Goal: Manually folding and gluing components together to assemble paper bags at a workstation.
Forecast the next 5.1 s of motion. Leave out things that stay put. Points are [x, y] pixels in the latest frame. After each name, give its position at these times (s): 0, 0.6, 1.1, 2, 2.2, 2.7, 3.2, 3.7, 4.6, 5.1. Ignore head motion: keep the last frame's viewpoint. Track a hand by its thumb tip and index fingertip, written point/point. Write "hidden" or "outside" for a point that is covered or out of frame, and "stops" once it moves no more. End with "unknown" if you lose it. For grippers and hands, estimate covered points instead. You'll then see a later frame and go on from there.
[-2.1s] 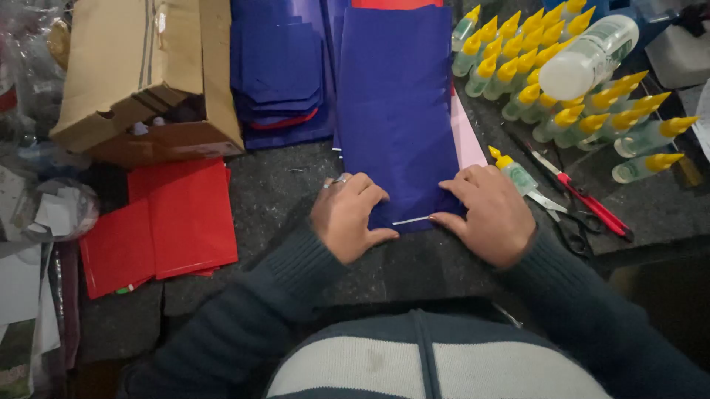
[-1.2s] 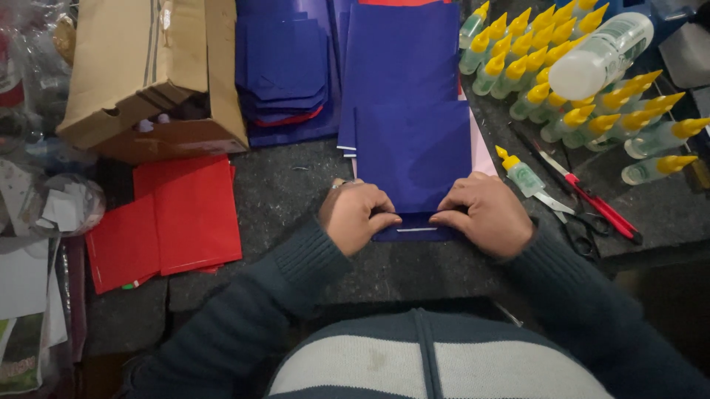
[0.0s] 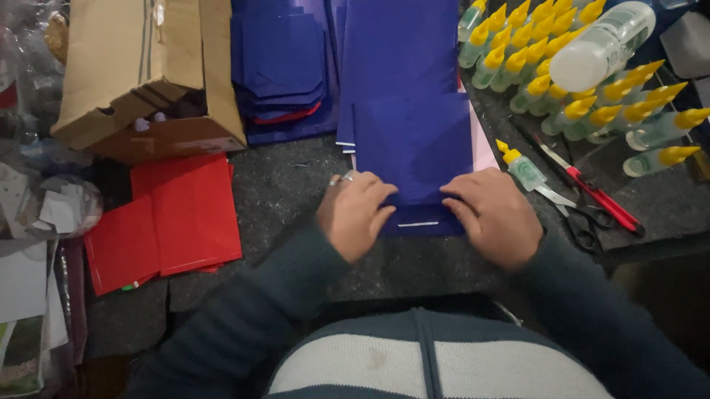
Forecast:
blue paper bag with folded bottom: [413, 162] [415, 165] [425, 174] [333, 42] [338, 57] [336, 59] outside [404, 13] stops
flat blue paper bags with white edges: [399, 50] [399, 50] [399, 50] [410, 73] [406, 68] outside outside [473, 52] [414, 120] [416, 127]
left hand: [392, 209]/[393, 192] [422, 260]/[419, 200] [427, 247]/[432, 216] [335, 82]/[340, 48] [323, 86]/[323, 63] [296, 98]/[303, 81] [385, 60]/[393, 32] [335, 139]/[336, 136] [377, 193]/[373, 171] [371, 169]/[368, 153]
right hand: [447, 205]/[446, 190] [440, 266]/[444, 207] [487, 223]/[495, 188] [432, 122]/[468, 86] [427, 92]/[449, 73] outside outside [525, 88]/[536, 68] [439, 205]/[441, 149] [453, 178]/[455, 169]

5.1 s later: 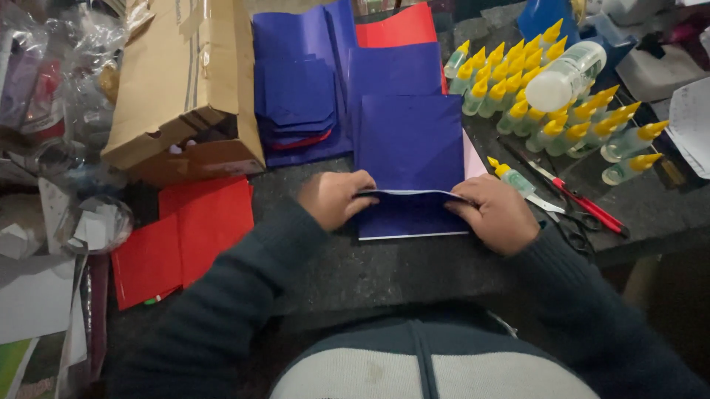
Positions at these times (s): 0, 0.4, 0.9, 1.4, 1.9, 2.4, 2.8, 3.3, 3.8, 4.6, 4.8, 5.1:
left hand: [374, 200]/[371, 186] [365, 193]/[359, 180] [367, 188]/[358, 176] [367, 184]/[357, 164] [432, 262]/[433, 200] [433, 264]/[432, 200] [434, 265]/[432, 201] [435, 267]/[431, 202] [429, 268]/[415, 194] [376, 206]/[357, 165] [356, 195]/[350, 167] [354, 187]/[349, 165]
right hand: [448, 208]/[450, 200] [449, 204]/[467, 205] [445, 199]/[466, 206] [446, 199]/[467, 208] [447, 199]/[468, 208] [449, 205]/[467, 202] [446, 228]/[445, 202] [443, 230]/[445, 198] [437, 244]/[453, 200] [429, 239]/[436, 193] [425, 239]/[433, 193] [423, 240]/[432, 194]

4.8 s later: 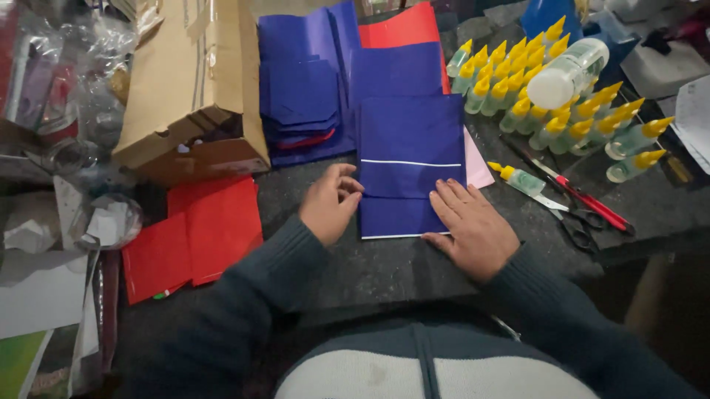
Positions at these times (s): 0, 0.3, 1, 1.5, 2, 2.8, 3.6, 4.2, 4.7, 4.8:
left hand: [358, 196]/[352, 168] [356, 188]/[351, 166] [356, 188]/[356, 171] [392, 254]/[361, 202] [406, 203]/[396, 162] [413, 199]/[418, 195] [419, 240]/[426, 218] [426, 250]/[444, 221] [420, 248]/[429, 220] [418, 252]/[429, 225]
right hand: [426, 239]/[434, 193] [424, 240]/[433, 194] [424, 240]/[432, 196] [424, 239]/[444, 191] [427, 235]/[466, 190] [453, 223]/[469, 188] [470, 227]/[468, 214] [472, 230]/[467, 214] [471, 237]/[462, 212] [472, 238]/[463, 213]

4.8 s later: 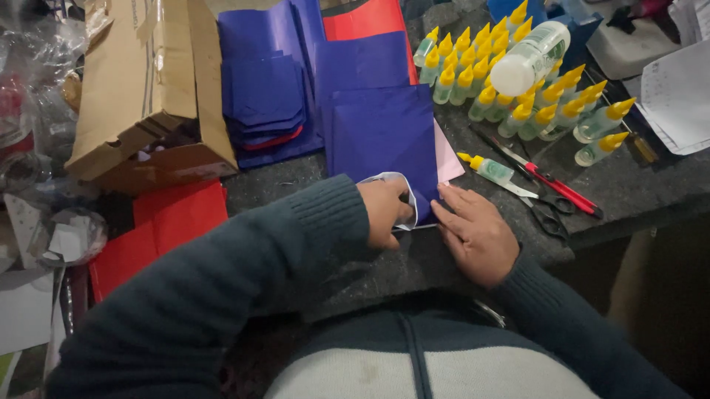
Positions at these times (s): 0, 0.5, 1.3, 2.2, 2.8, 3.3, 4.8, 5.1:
left hand: [391, 248]/[402, 219] [383, 261]/[396, 220] [380, 273]/[397, 226] [375, 273]/[399, 237] [377, 273]/[381, 232] [383, 270]/[382, 236] [381, 266]/[386, 237] [379, 259]/[376, 237]
right hand: [444, 230]/[434, 205] [448, 229]/[439, 206] [448, 232]/[432, 206] [444, 236]/[421, 206] [442, 244]/[419, 210] [441, 248]/[416, 214] [423, 214]/[399, 193] [455, 239]/[422, 225]

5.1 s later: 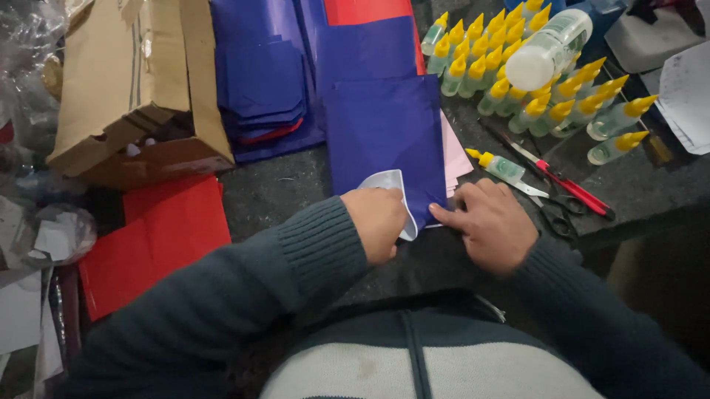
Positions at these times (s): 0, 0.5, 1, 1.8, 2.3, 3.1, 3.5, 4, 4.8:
left hand: [387, 247]/[384, 224] [384, 249]/[382, 234] [388, 246]/[384, 238] [311, 217]/[332, 187] [335, 252]/[333, 212] [346, 263]/[339, 221] [352, 248]/[364, 222] [321, 256]/[320, 246] [339, 248]/[339, 210]
right hand: [465, 228]/[431, 213] [442, 246]/[412, 228] [422, 222]/[406, 211] [386, 218]/[363, 217] [383, 231]/[379, 224] [370, 217]/[371, 208] [371, 217]/[366, 208] [388, 231]/[377, 226] [389, 234]/[369, 231]

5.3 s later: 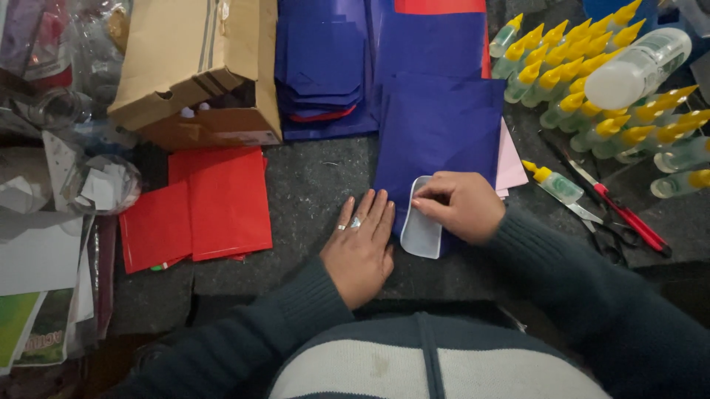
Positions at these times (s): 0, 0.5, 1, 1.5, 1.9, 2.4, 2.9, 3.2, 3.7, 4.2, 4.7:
small glue bottle with yellow nozzle: [557, 184] [557, 184] [557, 184] [557, 184] [557, 184] [557, 184] [557, 184] [557, 184] [560, 181] [590, 209] [484, 231]
left hand: [389, 251]/[388, 202] [394, 254]/[392, 206] [395, 259]/[400, 216] [395, 263]/[410, 231] [396, 264]/[411, 231] [396, 261]/[403, 218] [386, 280]/[415, 240] [383, 266]/[412, 247] [445, 277]/[461, 236] [406, 228]/[436, 212] [394, 238]/[404, 193]
right hand: [419, 206]/[416, 200] [410, 200]/[416, 198] [408, 200]/[417, 196] [410, 199]/[425, 194] [424, 221]/[401, 190] [490, 195]/[479, 172] [580, 201]/[602, 169] [568, 202]/[580, 173] [539, 196]/[570, 162] [586, 212]/[588, 191] [481, 233]/[483, 220]

